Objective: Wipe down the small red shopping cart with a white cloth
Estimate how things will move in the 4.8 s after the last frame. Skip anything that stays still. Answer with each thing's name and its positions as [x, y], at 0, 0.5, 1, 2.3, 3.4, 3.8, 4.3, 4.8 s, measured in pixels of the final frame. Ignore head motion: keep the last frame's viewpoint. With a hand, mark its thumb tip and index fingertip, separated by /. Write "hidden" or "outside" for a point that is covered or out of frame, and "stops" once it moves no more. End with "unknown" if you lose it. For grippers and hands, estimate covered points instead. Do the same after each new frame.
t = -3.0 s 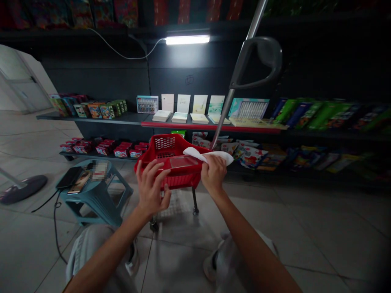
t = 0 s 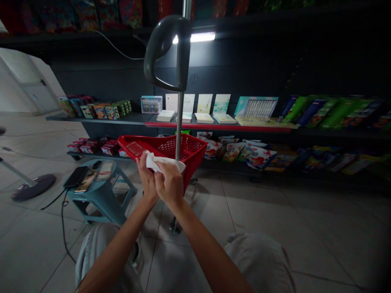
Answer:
white cloth: [164, 164] [163, 157] [214, 132] [150, 141] [196, 158] [216, 159] [227, 166] hidden
left hand: [158, 169]/[145, 154] [157, 164]/[147, 149] [152, 162]/[155, 154] [150, 166]/[148, 161] [140, 163]/[133, 153] [141, 162]/[135, 153] [151, 162]/[142, 154] [157, 162]/[150, 155]
right hand: [159, 171]/[152, 163] [158, 163]/[152, 157] [216, 143]/[220, 134] [148, 153]/[152, 140] [204, 164]/[198, 159] [221, 169]/[220, 161] [220, 168]/[223, 166] unknown

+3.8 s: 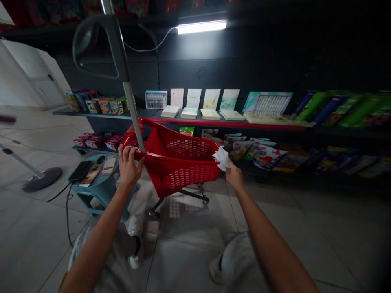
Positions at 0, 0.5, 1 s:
white cloth: [222, 158] [233, 165] hidden
left hand: [145, 158]/[138, 149] [154, 159]/[146, 150] [161, 158]/[154, 151]

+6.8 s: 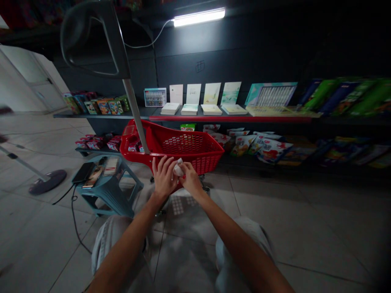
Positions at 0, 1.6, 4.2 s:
white cloth: [178, 168] [173, 176] hidden
left hand: [175, 171]/[176, 161] [185, 156]/[173, 155] [188, 157]/[176, 156]
right hand: [180, 175]/[177, 166] [169, 175]/[171, 174] unknown

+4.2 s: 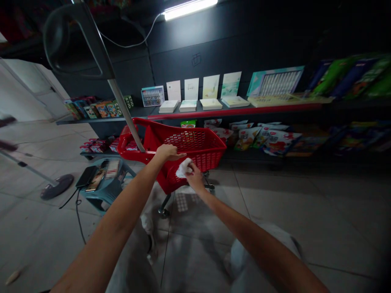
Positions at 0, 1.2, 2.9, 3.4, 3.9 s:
small red shopping cart: [178, 153] [172, 156] [179, 157] [176, 160] [174, 162]
white cloth: hidden [211, 161] [184, 180] [180, 189] [175, 190]
left hand: [186, 156]/[174, 156] [174, 162]/[162, 162] [176, 170]/[163, 161] unknown

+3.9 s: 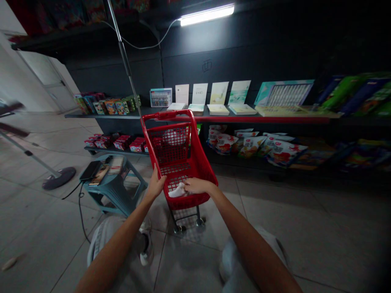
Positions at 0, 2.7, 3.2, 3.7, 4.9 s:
small red shopping cart: [179, 163] hidden [185, 172] stops
white cloth: [178, 190] hidden [191, 213] [181, 213] [172, 143]

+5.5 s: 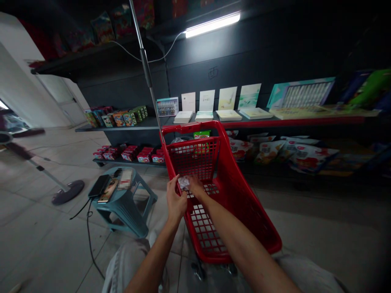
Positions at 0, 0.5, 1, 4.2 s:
white cloth: [184, 183] [205, 144] [206, 174] [190, 224]
left hand: [182, 192]/[180, 175] [183, 193]/[181, 175] [183, 193]/[182, 176] [178, 193]/[182, 186]
right hand: [188, 184]/[187, 177] [211, 148]/[212, 140] [208, 172]/[210, 168] [190, 213]/[192, 207]

